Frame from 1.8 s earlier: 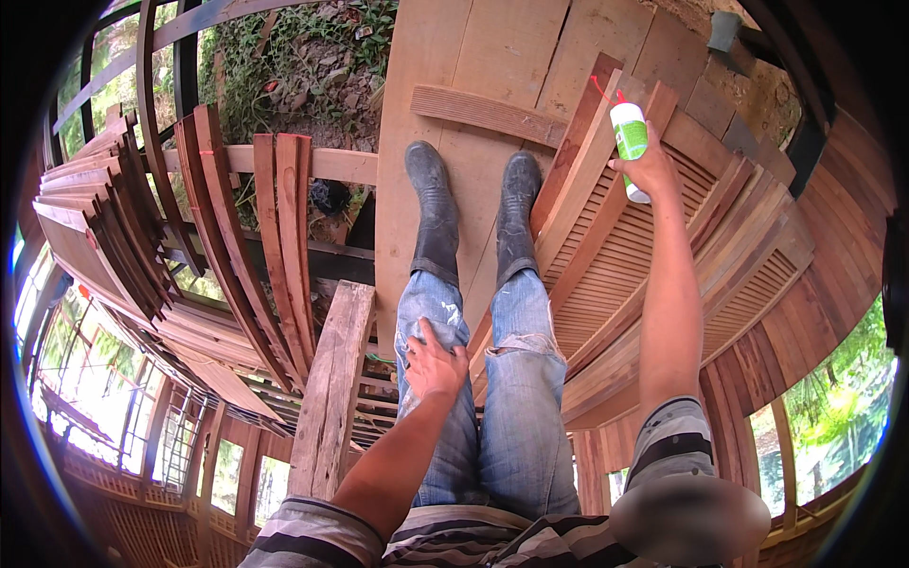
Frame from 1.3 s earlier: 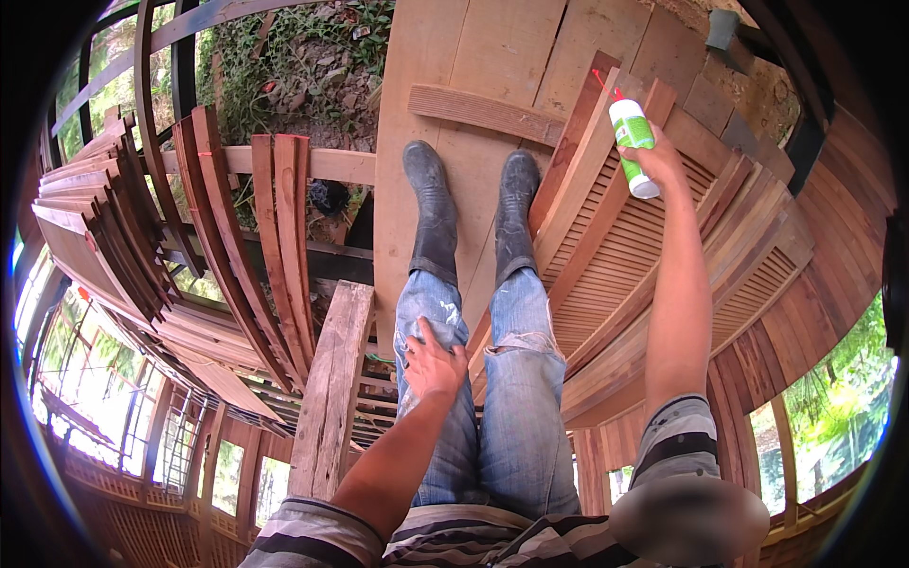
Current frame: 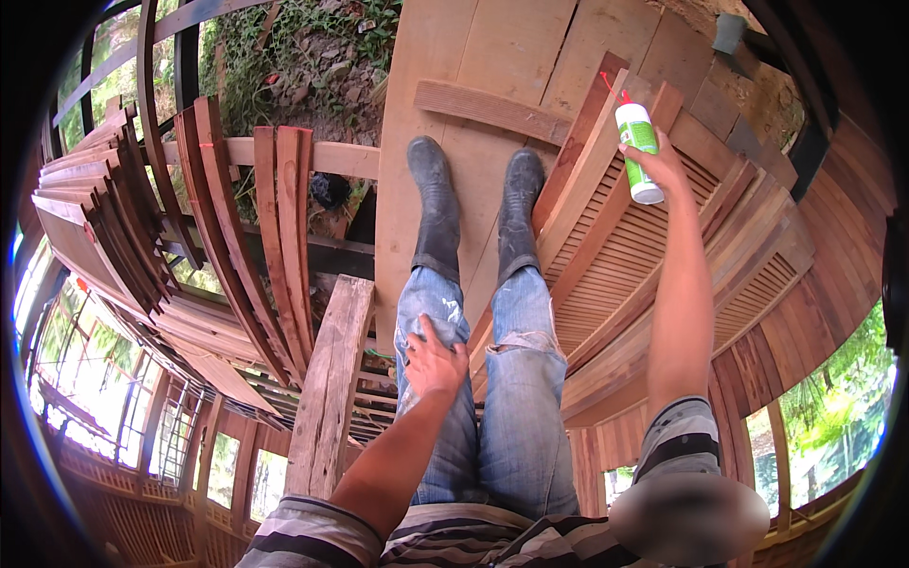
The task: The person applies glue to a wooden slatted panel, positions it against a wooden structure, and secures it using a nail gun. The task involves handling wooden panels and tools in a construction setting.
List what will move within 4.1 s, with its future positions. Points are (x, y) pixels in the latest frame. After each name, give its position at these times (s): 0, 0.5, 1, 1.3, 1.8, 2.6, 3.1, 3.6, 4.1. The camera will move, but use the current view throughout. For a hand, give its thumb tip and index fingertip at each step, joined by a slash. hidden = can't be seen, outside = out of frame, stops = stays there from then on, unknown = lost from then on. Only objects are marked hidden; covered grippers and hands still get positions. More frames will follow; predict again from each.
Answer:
right hand: (624, 147)/(653, 131) (633, 157)/(664, 149) (620, 162)/(643, 155) (621, 159)/(641, 158) (612, 147)/(635, 144) (624, 144)/(655, 119) stops

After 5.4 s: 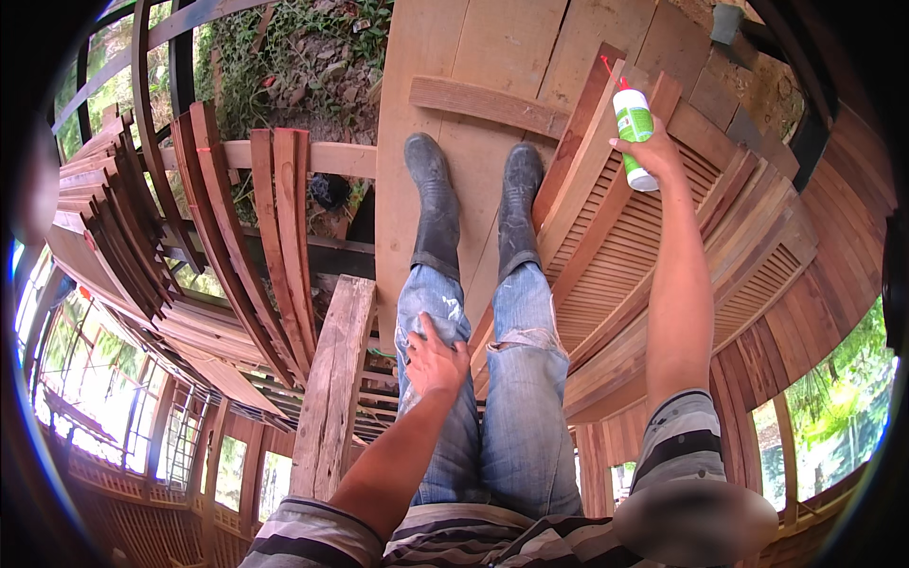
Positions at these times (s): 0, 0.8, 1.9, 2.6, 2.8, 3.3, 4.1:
right hand: (613, 143)/(643, 119) (618, 146)/(645, 117) (636, 140)/(661, 120) (635, 137)/(654, 115) (636, 138)/(657, 113) (626, 141)/(658, 109) (631, 142)/(651, 113)

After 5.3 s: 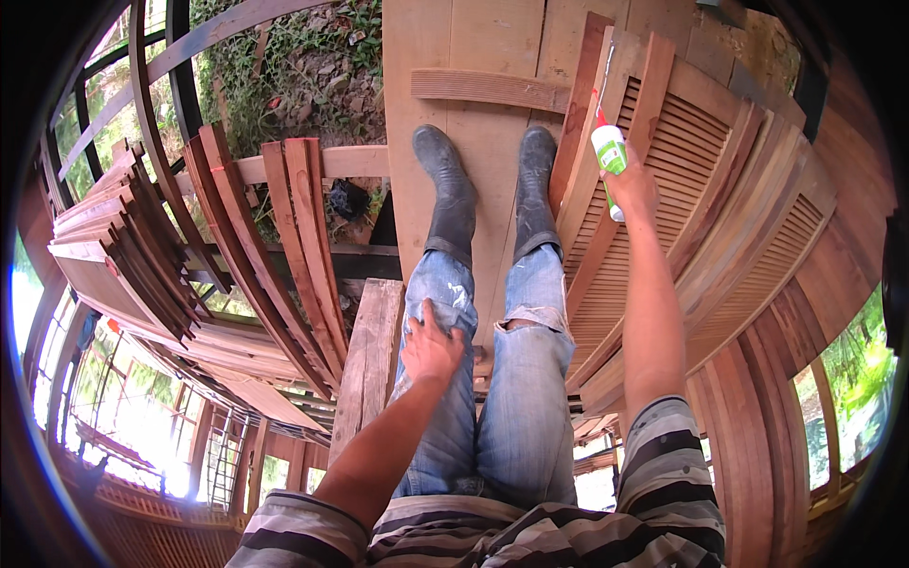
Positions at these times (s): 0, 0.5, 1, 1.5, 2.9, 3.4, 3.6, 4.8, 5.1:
white and green glue bottle: (614, 163) (601, 194) (582, 223) (572, 243) (546, 306) (541, 322) (540, 324) (529, 337) (531, 337)
left hand: (454, 333)/(423, 301) (455, 337)/(425, 310) (463, 380)/(437, 362) (457, 393)/(442, 382) (461, 412)/(449, 398) (456, 414)/(446, 398) stops
right hand: (606, 174)/(627, 144) (595, 204)/(617, 174) (581, 234)/(598, 206) (567, 251)/(586, 227) (544, 313)/(558, 294) (540, 329)/(553, 310) (538, 331)/(552, 313) (526, 343)/(541, 332) (529, 345)/(541, 334)

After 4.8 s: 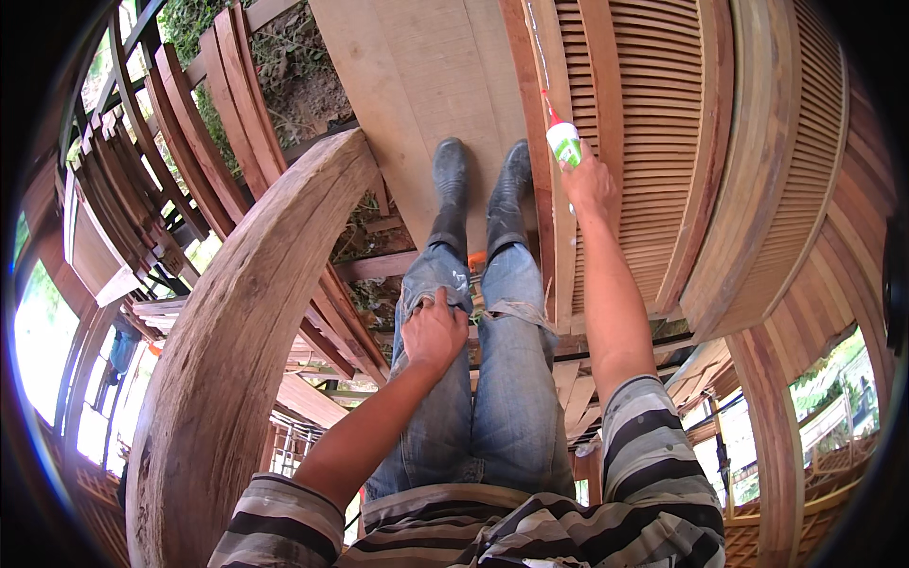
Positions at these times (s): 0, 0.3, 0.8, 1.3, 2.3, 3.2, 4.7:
white and green glue bottle: (567, 153) (568, 149) (568, 165) (566, 170) (563, 212) (561, 248) (557, 300)
left hand: (458, 311)/(440, 290) (456, 309)/(441, 289) (436, 306)/(422, 283) (427, 312)/(416, 290) (424, 319)/(414, 281) (425, 324)/(414, 293) (419, 322)/(411, 290)
right hand: (564, 164)/(583, 143) (569, 162)/(583, 142) (567, 179)/(583, 163) (566, 187)/(582, 166) (560, 230)/(576, 215) (558, 264)/(573, 248) (550, 313)/(567, 299)

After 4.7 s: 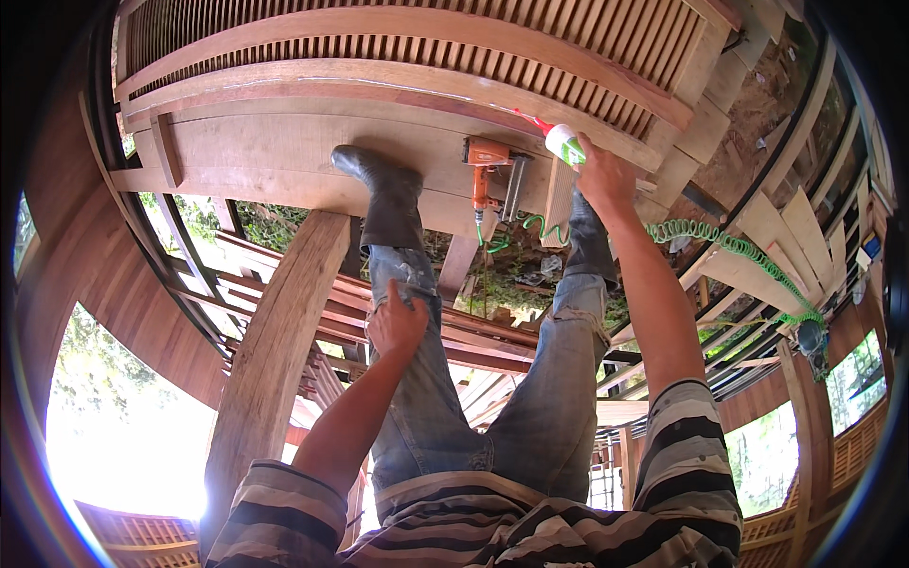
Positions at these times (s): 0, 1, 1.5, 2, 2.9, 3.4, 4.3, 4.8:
white and green glue bottle: (568, 148) (562, 152) (505, 145) (502, 151) (502, 139) (500, 137) (564, 158) (586, 166)
right hand: (580, 168)/(581, 135) (561, 170)/(578, 131) (499, 164)/(525, 130) (492, 176)/(519, 137) (496, 160)/(519, 115) (500, 155)/(514, 120) (566, 177)/(578, 148) (587, 185)/(601, 157)

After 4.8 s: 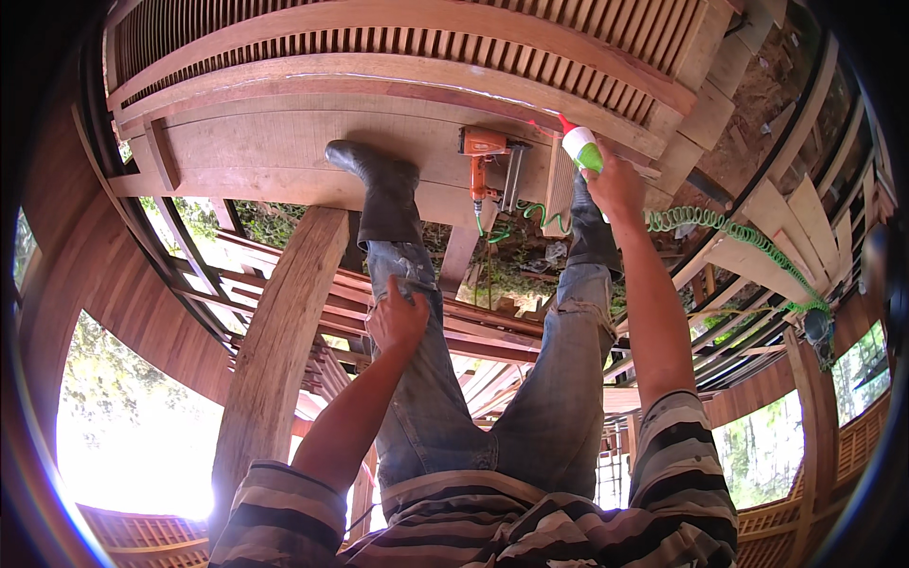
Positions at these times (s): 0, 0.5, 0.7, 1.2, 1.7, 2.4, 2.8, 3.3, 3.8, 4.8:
white and green glue bottle: (585, 153) (618, 167) (629, 172) (647, 194) (627, 195) (632, 195) (660, 231) (645, 266) (637, 285) (613, 190)
left hand: (415, 296)/(389, 277) (415, 296)/(390, 276) (414, 296)/(389, 277) (415, 297)/(390, 277) (414, 297)/(388, 277) (414, 296)/(389, 275) (418, 294)/(388, 275) (434, 294)/(405, 273) stops
right hand: (587, 173)/(601, 144) (620, 184)/(631, 156) (632, 189)/(643, 163) (643, 196)/(661, 174) (630, 193)/(634, 190) (628, 185)/(633, 186) (672, 257)/(658, 228) (747, 219)/(756, 216) (629, 297)/(643, 291) (617, 183)/(627, 181)

